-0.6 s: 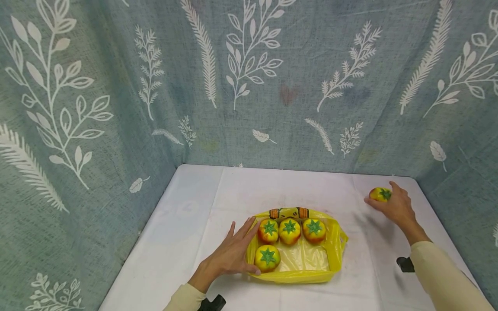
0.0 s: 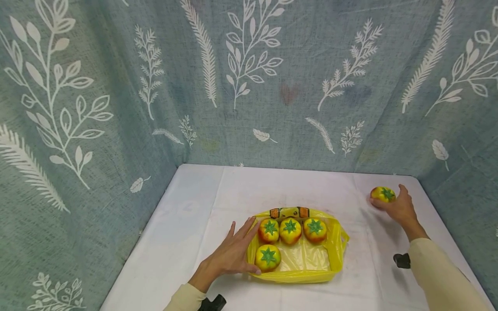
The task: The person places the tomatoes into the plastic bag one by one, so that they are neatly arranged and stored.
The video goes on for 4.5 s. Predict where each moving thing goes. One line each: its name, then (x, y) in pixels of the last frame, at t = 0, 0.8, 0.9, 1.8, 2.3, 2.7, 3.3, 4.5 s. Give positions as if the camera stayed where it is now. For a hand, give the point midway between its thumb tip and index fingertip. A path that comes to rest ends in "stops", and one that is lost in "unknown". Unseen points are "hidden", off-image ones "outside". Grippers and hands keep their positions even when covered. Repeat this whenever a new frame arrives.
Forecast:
yellow and red tomato with green leaves: (382, 197) (382, 197) (382, 197) (381, 197) (386, 196) (388, 194) (373, 190) (325, 200)
right hand: (378, 193) (378, 195) (378, 196) (376, 194) (380, 195) (380, 192) (363, 189) (316, 199)

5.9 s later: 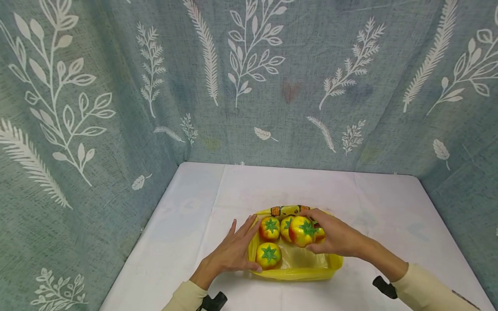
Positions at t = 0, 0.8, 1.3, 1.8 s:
yellow and red tomato with green leaves: (303, 231) (296, 249) (295, 253) (294, 255)
right hand: (293, 230) (286, 248) (283, 251) (283, 254)

